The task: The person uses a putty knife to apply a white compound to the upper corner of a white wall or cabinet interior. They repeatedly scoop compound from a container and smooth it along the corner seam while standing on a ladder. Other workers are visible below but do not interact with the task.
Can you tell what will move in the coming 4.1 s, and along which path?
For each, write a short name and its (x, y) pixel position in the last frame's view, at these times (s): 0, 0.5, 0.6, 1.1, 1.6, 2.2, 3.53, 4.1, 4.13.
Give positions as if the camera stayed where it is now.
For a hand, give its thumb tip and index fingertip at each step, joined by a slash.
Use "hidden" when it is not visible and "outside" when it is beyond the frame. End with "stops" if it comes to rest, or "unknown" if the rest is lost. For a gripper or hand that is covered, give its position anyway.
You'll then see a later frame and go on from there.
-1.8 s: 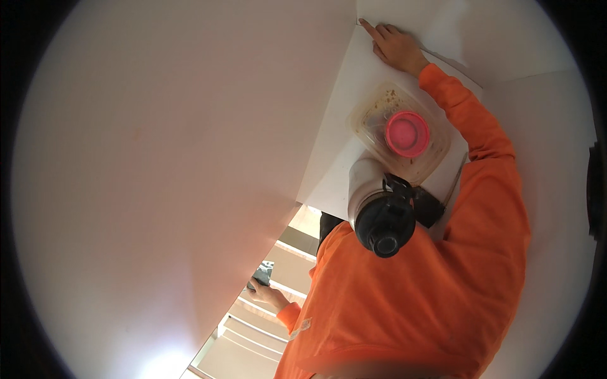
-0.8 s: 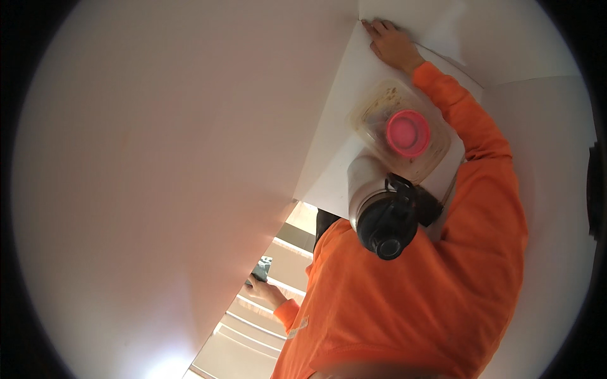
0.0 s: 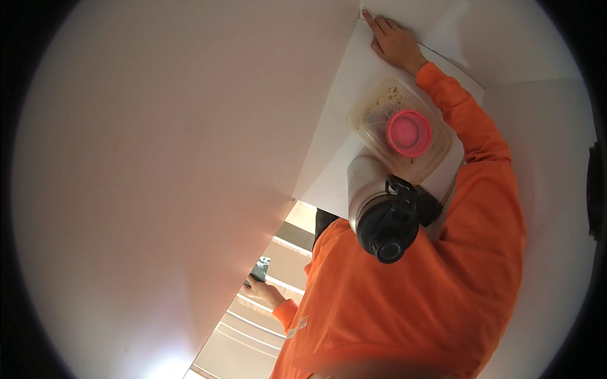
right hand: (375, 36)/(364, 10) (375, 36)/(363, 9) (375, 36)/(363, 10) (374, 33)/(364, 6) (374, 35)/(363, 9) (372, 30)/(363, 3) (375, 34)/(368, 10) (376, 11)/outside (377, 5)/outside

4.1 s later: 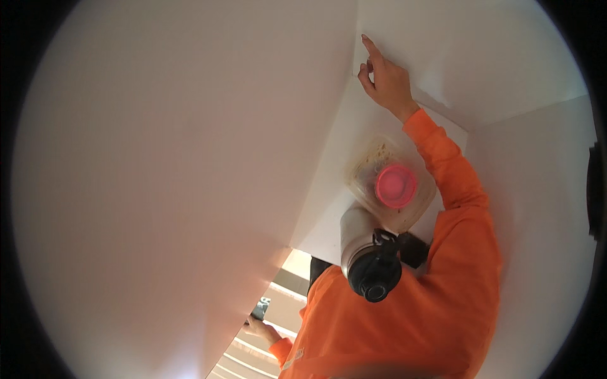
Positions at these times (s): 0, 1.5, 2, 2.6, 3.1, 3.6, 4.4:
right hand: (366, 67)/(364, 39) (367, 67)/(358, 34) (368, 86)/(355, 59) (365, 93)/(355, 74) (362, 28)/outside (362, 27)/outside (368, 41)/(367, 15)

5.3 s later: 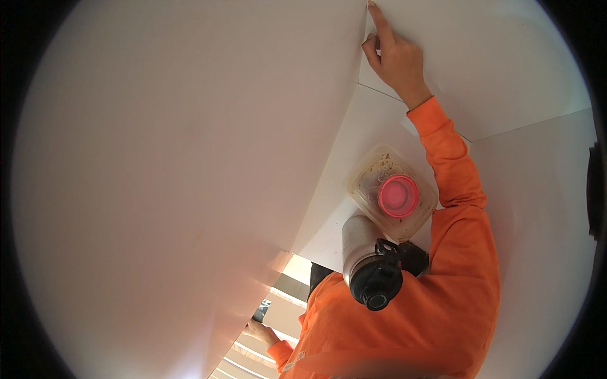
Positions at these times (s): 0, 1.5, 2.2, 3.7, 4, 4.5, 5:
left hand: (241, 312)/(239, 310) (241, 312)/(238, 311) (243, 312)/(240, 311) (251, 305)/(248, 302) (253, 308)/(250, 305) (252, 310)/(250, 307) (254, 312)/(252, 310)
right hand: (373, 36)/(374, 4) (366, 103)/(362, 80) (368, 104)/(363, 86) (392, 100)/(379, 85) (379, 82)/(358, 72) (371, 81)/(353, 72) (384, 85)/(366, 76)

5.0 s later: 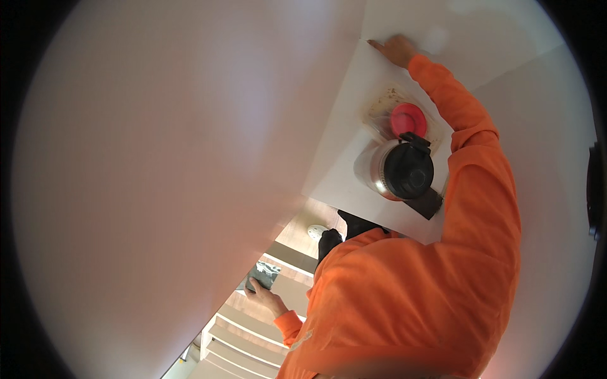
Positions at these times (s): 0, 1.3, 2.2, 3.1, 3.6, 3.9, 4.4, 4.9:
metal putty scrapers with white compound: (263, 277) (242, 259) (262, 269) (254, 259) (266, 271) (273, 272) hidden hidden
left hand: (251, 278)/(247, 277) (236, 268)/(232, 262) (258, 269)/(252, 264) (246, 262)/(241, 258) (251, 270)/(246, 269) (253, 269)/(244, 268) unknown

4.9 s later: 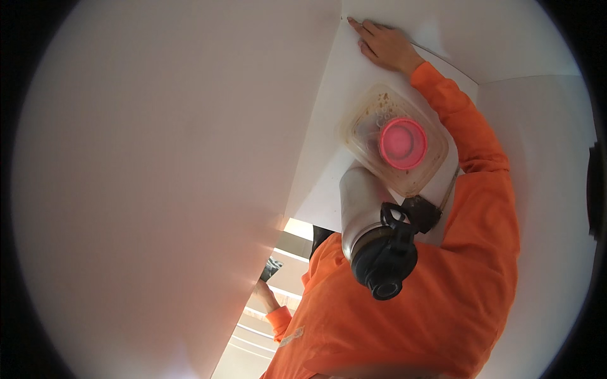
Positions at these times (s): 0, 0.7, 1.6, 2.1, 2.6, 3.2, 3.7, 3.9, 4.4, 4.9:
right hand: (360, 42)/(349, 19) (348, 46)/(341, 19) (350, 47)/(344, 24) (352, 46)/(346, 24) (353, 35)/(347, 32) (350, 28)/(349, 27) (357, 22)/(355, 27) (360, 19)/(356, 26) (367, 26)/(350, 26) (360, 16)/(352, 23)

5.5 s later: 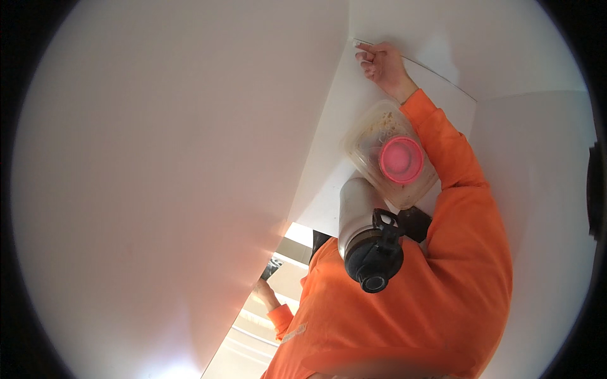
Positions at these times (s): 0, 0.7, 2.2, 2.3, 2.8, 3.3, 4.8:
right hand: (370, 46)/(355, 46) (364, 34)/(351, 36) (343, 50)/(343, 37) (346, 55)/(344, 43) (347, 49)/(348, 37) (369, 50)/(363, 37) (373, 47)/(349, 33)

